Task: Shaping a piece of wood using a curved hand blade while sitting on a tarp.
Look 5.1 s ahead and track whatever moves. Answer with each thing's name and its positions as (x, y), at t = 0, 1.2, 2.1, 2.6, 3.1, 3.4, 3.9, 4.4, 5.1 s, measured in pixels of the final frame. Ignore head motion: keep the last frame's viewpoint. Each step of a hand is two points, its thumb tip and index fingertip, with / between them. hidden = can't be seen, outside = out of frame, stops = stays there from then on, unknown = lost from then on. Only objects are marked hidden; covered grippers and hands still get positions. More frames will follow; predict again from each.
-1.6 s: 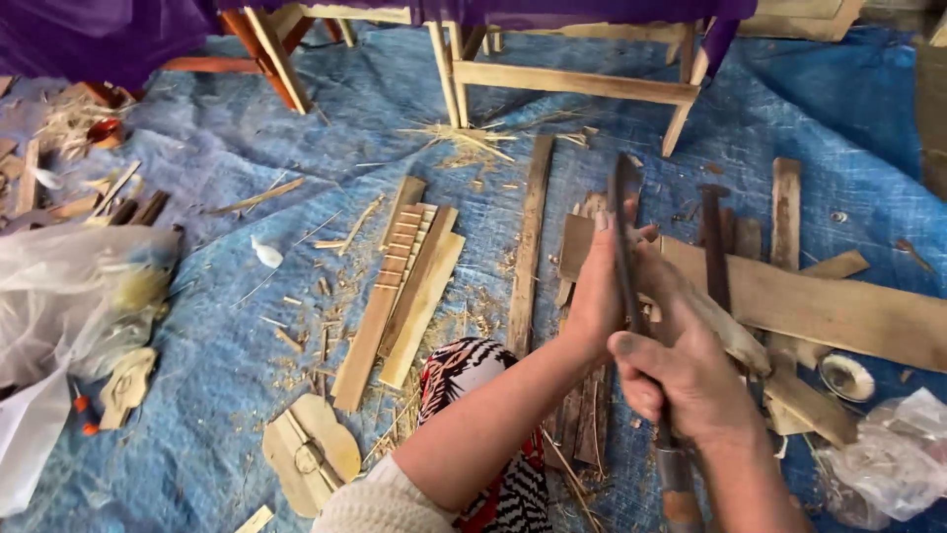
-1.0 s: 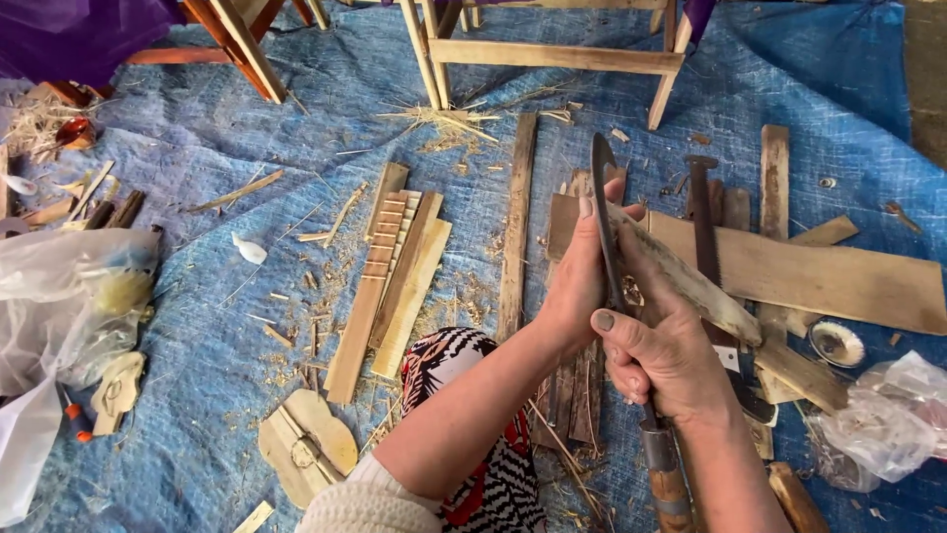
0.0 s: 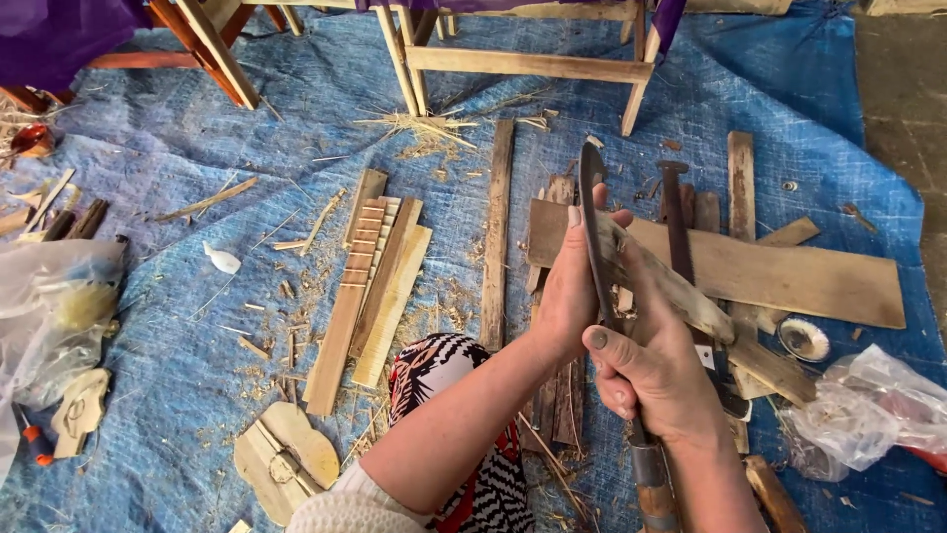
curved sickle blade with wooden handle: (607, 308) (609, 306) (639, 313) (661, 340) (614, 342) (615, 341) (620, 320) (627, 322) (634, 340)
long pale weathered wood slat: (663, 278) (677, 290) (703, 288) (678, 298) (691, 287) (691, 296) (690, 285) (692, 287) (694, 291)
left hand: (575, 218)/(604, 186) (579, 228)/(605, 199) (622, 220)/(624, 185) (595, 217)/(598, 193) (609, 219)/(605, 190) (596, 209)/(593, 186) (600, 213)/(596, 189) (615, 218)/(608, 181) (607, 231)/(631, 215)
right hand: (592, 337)/(614, 232) (601, 338)/(617, 237) (627, 328)/(671, 253) (654, 352)/(683, 306) (616, 363)/(654, 287) (603, 351)/(649, 273) (607, 344)/(648, 262) (616, 349)/(653, 268) (620, 368)/(654, 268)

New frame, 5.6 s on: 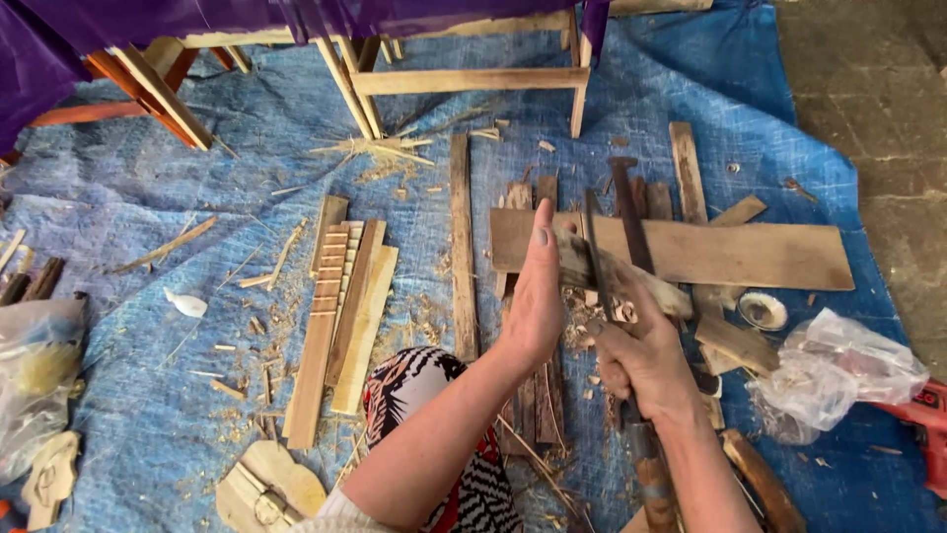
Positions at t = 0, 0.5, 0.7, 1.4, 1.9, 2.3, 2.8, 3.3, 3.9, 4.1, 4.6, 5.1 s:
curved sickle blade with wooden handle: (607, 308) (565, 308) (571, 313) (574, 305) (583, 310) (612, 300) (590, 334) (592, 329) (596, 324) (615, 340) (604, 318) (595, 317)
long pale weathered wood slat: (621, 277) (621, 270) (621, 278) (627, 272) (626, 273) (621, 271) (630, 276) (636, 285) (645, 280) stops
left hand: (540, 225)/(538, 191) (527, 222)/(528, 193) (534, 231)/(531, 201) (537, 225)/(540, 198) (540, 224)/(541, 196) (547, 229)/(547, 202) (558, 229)/(555, 190) (556, 242)/(554, 202) (563, 241)/(577, 205) (560, 244)/(569, 207) stops
right hand: (589, 324)/(616, 265) (557, 331)/(586, 252) (557, 327)/(589, 249) (565, 337)/(591, 246) (568, 335)/(599, 253) (604, 328)/(635, 269) (569, 356)/(600, 269) (578, 353)/(607, 269) (577, 348)/(610, 258) (593, 374)/(618, 264) (578, 349)/(609, 248) (569, 338)/(600, 240)

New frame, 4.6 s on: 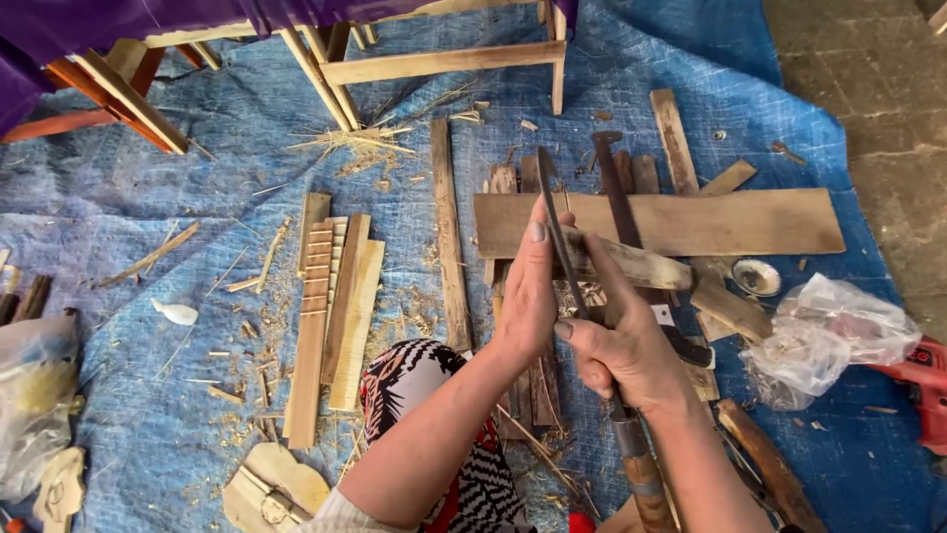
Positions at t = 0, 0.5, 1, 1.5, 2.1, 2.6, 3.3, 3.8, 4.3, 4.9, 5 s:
curved sickle blade with wooden handle: (580, 303) (570, 299) (569, 298) (586, 304) (597, 304) (609, 309) (602, 305) (640, 299) (594, 325) (597, 324) (604, 326)
left hand: (536, 231)/(543, 191) (533, 232)/(536, 195) (535, 230)/(538, 199) (551, 233)/(553, 198) (545, 243)/(553, 203) (557, 244)/(562, 197) (556, 249)/(567, 207) (544, 244)/(555, 200) (538, 234)/(529, 191) (544, 239)/(536, 196) (547, 238)/(536, 194)
right hand: (554, 336)/(583, 232) (545, 326)/(573, 225) (563, 325)/(571, 227) (580, 336)/(580, 242) (584, 322)/(587, 244) (583, 339)/(597, 243) (584, 340)/(579, 241) (619, 328)/(639, 245) (574, 358)/(594, 266) stops

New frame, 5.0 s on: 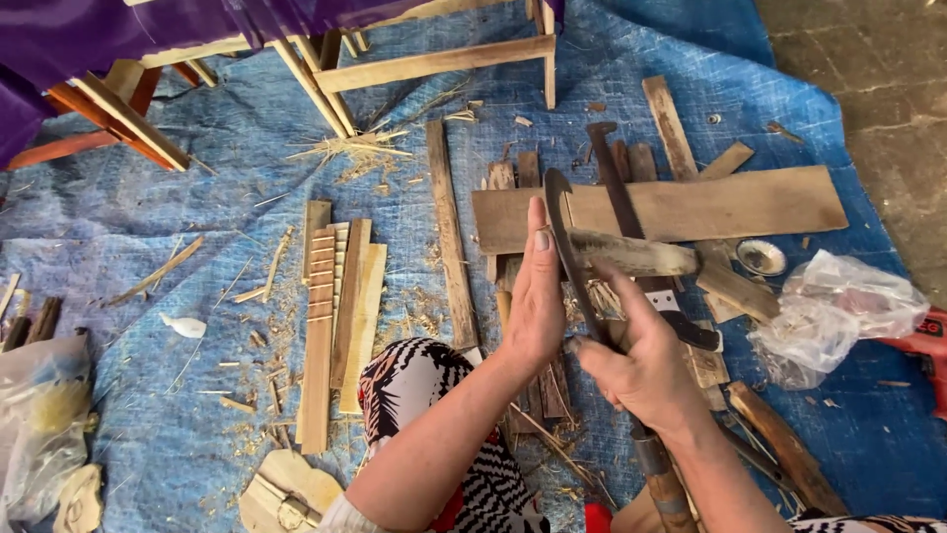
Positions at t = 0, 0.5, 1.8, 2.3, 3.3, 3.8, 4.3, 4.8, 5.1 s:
curved sickle blade with wooden handle: (595, 326) (600, 327) (659, 329) (582, 433) (608, 457) (608, 457) (608, 457) (608, 457) (589, 433)
long pale weathered wood slat: (621, 255) (617, 257) (610, 261) (574, 254) (604, 315) (619, 360) (573, 270) (379, 233) (307, 239)
left hand: (537, 240)/(525, 196) (544, 248)/(532, 199) (526, 240)/(531, 199) (526, 229)/(495, 195) (536, 294)/(552, 290) (555, 286)/(556, 272) (543, 309)/(546, 245) (405, 230)/(386, 193) (343, 226)/(328, 201)
right hand: (576, 355)/(594, 267) (577, 358)/(593, 271) (642, 348)/(664, 308) (565, 449)/(579, 412) (638, 285)/(615, 296) (641, 337)/(627, 336) (573, 436)/(565, 413) (596, 412)/(606, 396) (585, 441)/(593, 419)

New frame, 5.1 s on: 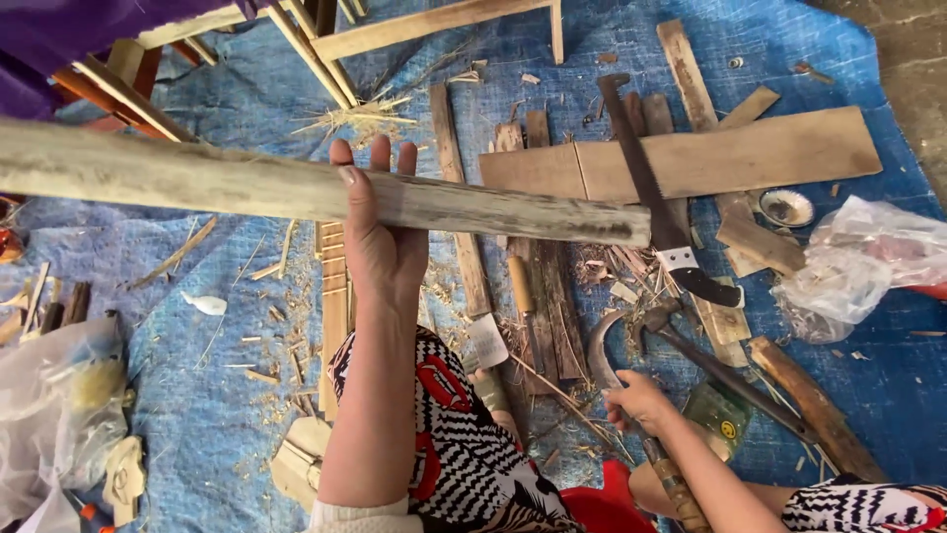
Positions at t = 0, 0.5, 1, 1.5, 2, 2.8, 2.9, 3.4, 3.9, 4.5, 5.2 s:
curved sickle blade with wooden handle: (610, 382) (742, 325) (776, 283) (736, 268) (698, 277) (692, 278) (781, 266) (788, 300) (694, 288) (645, 305) (669, 307)
long pale weathered wood slat: (318, 192) (392, 203) (535, 220) (613, 270) (619, 264) (495, 287) (475, 293) (479, 267) (472, 297) (484, 297) (475, 299)
left hand: (351, 177)/(336, 153) (349, 188)/(354, 166) (454, 204)/(487, 171) (607, 295)/(606, 287) (637, 296)/(644, 219) (590, 300)/(613, 229) (579, 298)/(598, 230) (561, 257)/(571, 181) (586, 305)/(603, 232) (583, 312)/(610, 241) (575, 311)/(601, 244)
right hand: (608, 392)/(617, 371) (734, 343)/(718, 328) (740, 295)/(699, 258) (705, 288)/(696, 286) (681, 300)/(676, 282) (685, 301)/(691, 296) (747, 287)/(752, 284) (785, 323)/(803, 266) (699, 319)/(747, 241) (660, 330)/(700, 249) (678, 329)/(719, 250)

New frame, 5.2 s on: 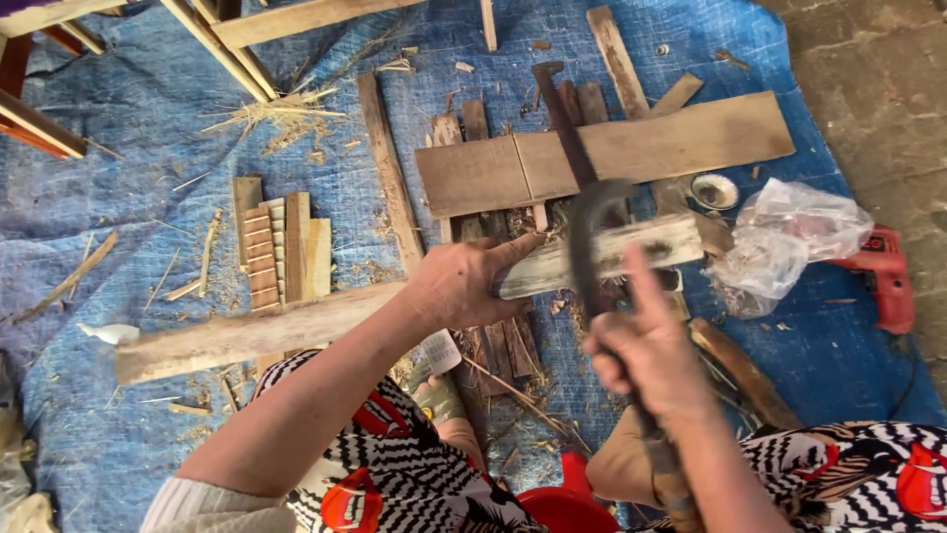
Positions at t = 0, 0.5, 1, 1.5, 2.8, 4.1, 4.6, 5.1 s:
curved sickle blade with wooden handle: (592, 303) (719, 291) (625, 294) (626, 294) (672, 291) (656, 296) (772, 276) (679, 287)
long pale weathered wood slat: (410, 301) (417, 272) (418, 287) (398, 296) (408, 290) (395, 288) (408, 293) (404, 286)
left hand: (514, 304)/(534, 233) (497, 271)/(508, 197) (510, 296)/(526, 224) (505, 300)/(523, 230) (490, 304)/(512, 234) (490, 299)/(518, 229) (481, 309)/(509, 244) (504, 303)/(532, 224)
right hand: (613, 315)/(646, 231) (722, 290)/(748, 228) (631, 310)/(694, 233) (640, 315)/(710, 226) (680, 315)/(704, 240) (661, 311)/(696, 223) (779, 286)/(785, 247) (686, 306)/(714, 222)

